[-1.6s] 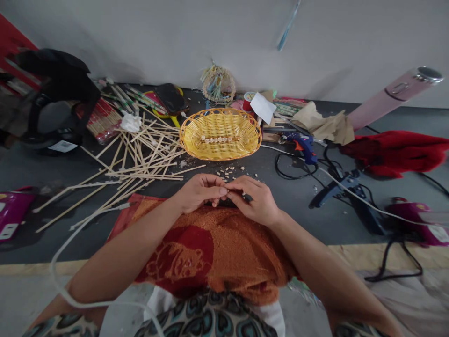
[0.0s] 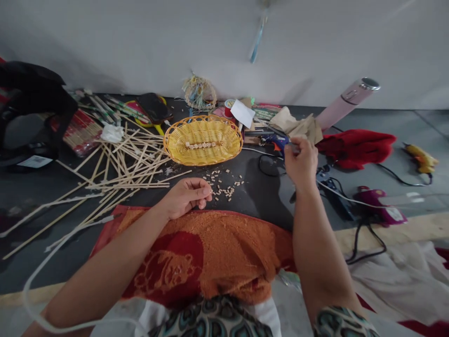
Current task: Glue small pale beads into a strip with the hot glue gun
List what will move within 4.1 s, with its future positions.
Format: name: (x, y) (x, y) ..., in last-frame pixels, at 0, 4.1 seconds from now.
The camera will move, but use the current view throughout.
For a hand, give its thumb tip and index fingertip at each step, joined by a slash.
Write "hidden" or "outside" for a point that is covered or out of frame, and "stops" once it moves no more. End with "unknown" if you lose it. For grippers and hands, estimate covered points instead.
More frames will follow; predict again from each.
small strip of glued pale beads: (211, 191) (199, 176)
left hand: (210, 190)/(208, 193) (197, 177)/(198, 180)
right hand: (287, 147)/(289, 140) (277, 145)/(270, 147)

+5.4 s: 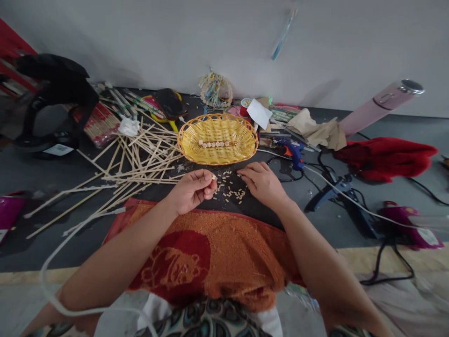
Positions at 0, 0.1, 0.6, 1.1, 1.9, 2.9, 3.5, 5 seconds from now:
small strip of glued pale beads: (214, 178) (214, 177) (214, 177) (214, 176) (217, 182) (223, 189) (223, 188) (225, 198)
left hand: (212, 177)/(212, 181) (212, 177)/(212, 181) (213, 177)/(213, 182) (212, 177)/(213, 181) (217, 181)/(217, 186) (223, 187)/(220, 192) (223, 188)/(220, 192) (225, 198)/(222, 201)
right hand: (244, 177)/(237, 174) (244, 180)/(237, 180) (235, 181)/(233, 181) (239, 183)/(234, 183) (235, 188)/(231, 190) (230, 192)/(227, 192) (231, 193)/(226, 194) (228, 201)/(221, 196)

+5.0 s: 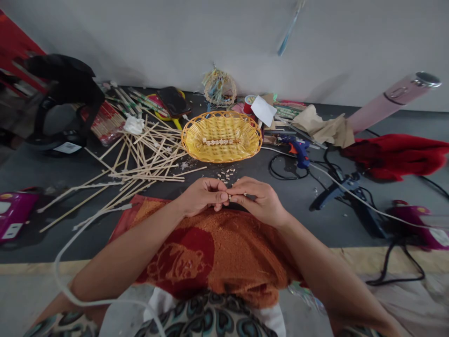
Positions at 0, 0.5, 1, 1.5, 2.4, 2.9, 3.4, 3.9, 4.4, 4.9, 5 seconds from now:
blue hot glue gun: (299, 147) (299, 147) (299, 147) (299, 147) (299, 147) (297, 145) (302, 142) (333, 132) (276, 162) (265, 171) (264, 171)
small strip of glued pale beads: (229, 195) (228, 193) (229, 195) (230, 196) (229, 195) (228, 191) (225, 185) (221, 182) (211, 171) stops
left hand: (229, 195)/(226, 198) (229, 193)/(228, 196) (230, 195)/(227, 198) (230, 198)/(227, 198) (229, 194)/(228, 196) (225, 189)/(225, 192) (222, 185)/(223, 188) (218, 182)/(219, 183) (209, 172)/(212, 173) stops
right hand: (232, 198)/(225, 193) (233, 198)/(228, 192) (233, 201)/(228, 194) (233, 200)/(228, 195) (235, 200)/(228, 192) (300, 155)/(306, 148) (314, 148)/(318, 144) (308, 148)/(311, 145) (272, 184)/(259, 178) (265, 190)/(255, 191) (263, 191)/(255, 192)

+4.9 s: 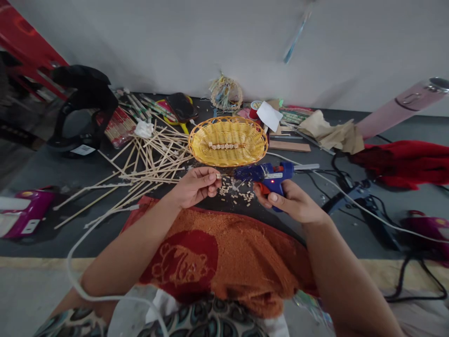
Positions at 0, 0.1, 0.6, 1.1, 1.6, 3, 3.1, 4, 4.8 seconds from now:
blue hot glue gun: (270, 177) (269, 177) (268, 178) (267, 177) (266, 177) (303, 151) stops
small strip of glued pale beads: (219, 175) (219, 175) (219, 176) (219, 175) (218, 174) (224, 182) (224, 183) (232, 191) (234, 193)
left hand: (216, 177)/(219, 176) (216, 177)/(219, 176) (216, 178)/(219, 176) (216, 177)/(219, 176) (216, 175)/(218, 176) (221, 181)/(223, 183) (221, 182)/(223, 184) (231, 192)/(232, 194) (232, 192)/(232, 197)
right hand: (270, 196)/(260, 196) (268, 197)/(260, 198) (268, 197)/(259, 197) (267, 197)/(259, 198) (266, 197)/(258, 197) (298, 159)/(301, 149) (281, 168)/(275, 164) (242, 196)/(240, 196) (241, 197)/(239, 197)

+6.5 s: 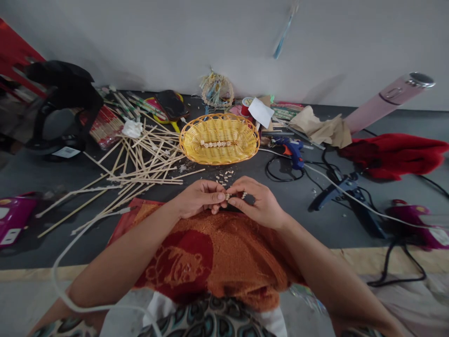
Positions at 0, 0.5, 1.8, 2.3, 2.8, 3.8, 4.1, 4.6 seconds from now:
blue hot glue gun: (293, 149) (293, 149) (293, 149) (292, 146) (349, 125) (258, 171) stops
small strip of glued pale beads: (227, 196) (227, 195) (225, 194) (225, 193) (223, 190) (213, 178) stops
left hand: (226, 196)/(226, 200) (226, 195)/(224, 199) (223, 194)/(221, 197) (224, 194)/(221, 198) (220, 191)/(219, 195) (211, 181)/(210, 182) stops
right hand: (232, 200)/(227, 195) (231, 200)/(225, 194) (277, 162)/(273, 156) (291, 157)/(299, 150) (325, 144)/(333, 136) (268, 184)/(257, 186) (266, 185)/(257, 192) (264, 185)/(256, 191)

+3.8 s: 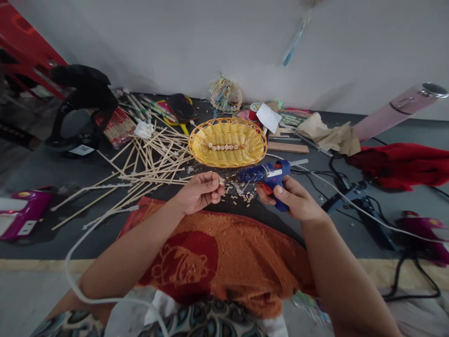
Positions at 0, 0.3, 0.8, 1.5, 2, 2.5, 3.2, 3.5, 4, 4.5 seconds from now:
blue hot glue gun: (269, 176) (268, 176) (267, 176) (270, 175) (304, 153) stops
small strip of glued pale beads: (222, 181) (222, 180) (222, 179) (221, 177) (225, 183) (226, 184) (229, 187) (230, 188) stops
small pale bead: hidden hidden hidden hidden hidden hidden hidden hidden (248, 195) (236, 196)
left hand: (220, 184)/(218, 185) (219, 183)/(219, 185) (219, 183)/(218, 184) (220, 179)/(219, 183) (223, 185)/(224, 187) (224, 185)/(224, 188) (227, 187)/(226, 191) (229, 190)/(227, 193) stops
right hand: (277, 189)/(265, 191) (275, 190)/(265, 197) (273, 190)/(263, 196) (276, 189)/(264, 189) (303, 156)/(298, 155) (301, 159)/(312, 151) (252, 192)/(249, 194) (252, 193)/(252, 195) (252, 193)/(253, 195) (240, 198)/(238, 199)

